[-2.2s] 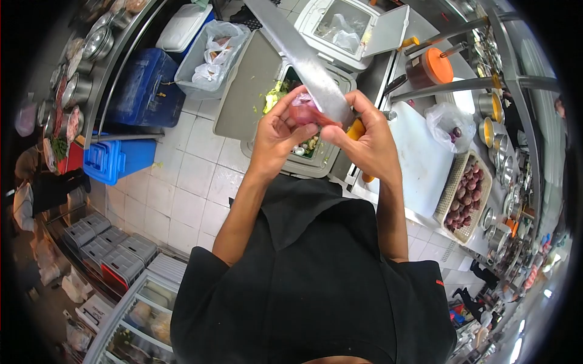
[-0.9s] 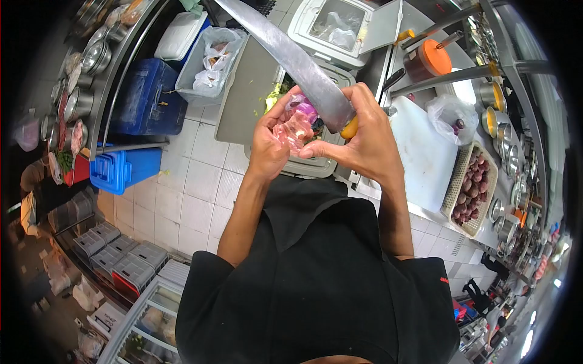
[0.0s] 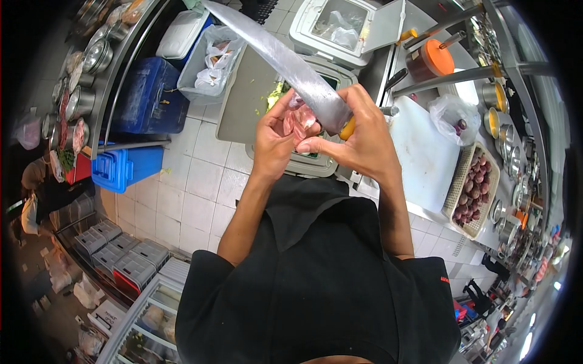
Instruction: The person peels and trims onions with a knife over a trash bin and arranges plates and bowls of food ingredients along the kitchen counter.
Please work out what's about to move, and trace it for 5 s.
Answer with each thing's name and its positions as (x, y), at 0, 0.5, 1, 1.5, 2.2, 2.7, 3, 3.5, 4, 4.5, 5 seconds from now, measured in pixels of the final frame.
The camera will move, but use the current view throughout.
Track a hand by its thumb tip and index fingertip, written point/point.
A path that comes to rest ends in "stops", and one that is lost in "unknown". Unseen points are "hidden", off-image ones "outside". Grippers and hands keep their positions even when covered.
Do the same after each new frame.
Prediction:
large knife with yellow handle: (301, 75) (305, 68) (306, 65) (316, 67) (328, 69) (289, 78) (301, 69) (294, 74) (305, 73) (315, 74) (310, 74)
red onion: (302, 116) (301, 110) (303, 107) (304, 109) (304, 118) (305, 125) (308, 126) (307, 121) stops
left hand: (310, 127)/(300, 86) (320, 125)/(299, 83) (314, 120)/(300, 84) (317, 123)/(300, 85) (314, 131)/(300, 94) (314, 143)/(302, 104) (316, 150)/(308, 102) (313, 144)/(305, 98) (317, 141)/(306, 94) stops
right hand: (302, 149)/(333, 102) (313, 115)/(334, 95) (321, 112)/(328, 91) (314, 125)/(335, 96) (348, 97)/(349, 103) (328, 109)/(335, 108) (335, 99)/(342, 98) (331, 106)/(338, 105) (330, 103)/(338, 104) (331, 101)/(337, 104) (326, 112)/(335, 105)

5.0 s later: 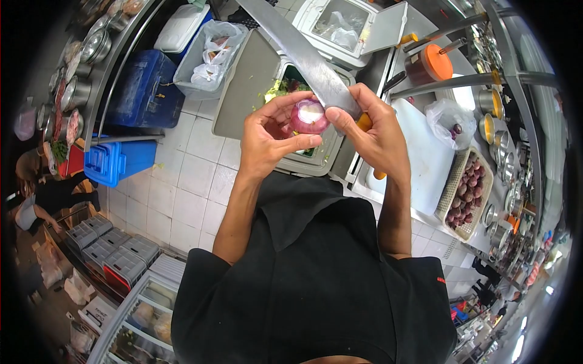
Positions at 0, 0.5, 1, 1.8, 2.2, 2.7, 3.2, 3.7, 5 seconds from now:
large knife with yellow handle: (315, 71) (318, 71) (321, 73) (312, 74) (305, 75) (335, 68) (309, 75) (323, 71) (325, 68)
red onion: (310, 117) (312, 116) (312, 116) (311, 115) (307, 112) (311, 108) (312, 114) (312, 112) (313, 106)
left hand: (320, 139)/(309, 93) (321, 136)/(309, 92) (321, 138)/(310, 94) (315, 134)/(308, 93) (315, 127)/(307, 90) (318, 127)/(305, 85) (324, 130)/(309, 93) (321, 129)/(307, 90) (320, 116)/(307, 86)
right hand: (330, 110)/(338, 104) (337, 105)/(344, 101) (335, 116)/(342, 107) (326, 126)/(341, 102) (329, 119)/(340, 106) (322, 125)/(346, 89) (328, 118)/(342, 106) (322, 135)/(343, 95) (330, 106)/(345, 97)

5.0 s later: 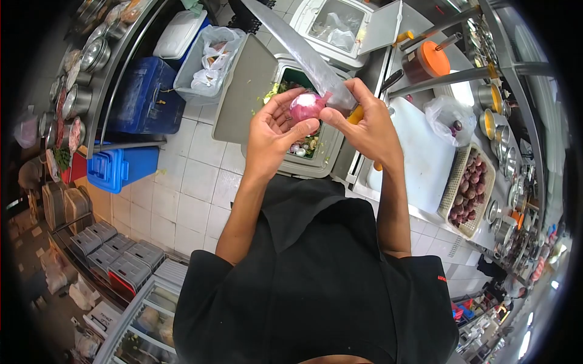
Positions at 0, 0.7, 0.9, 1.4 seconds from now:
left hand: (314, 117)/(301, 89) (308, 114)/(293, 86) (313, 119)/(300, 90) (298, 120)/(301, 92)
right hand: (323, 107)/(339, 98) (315, 120)/(336, 92) (318, 108)/(334, 97) (324, 96)/(337, 96)

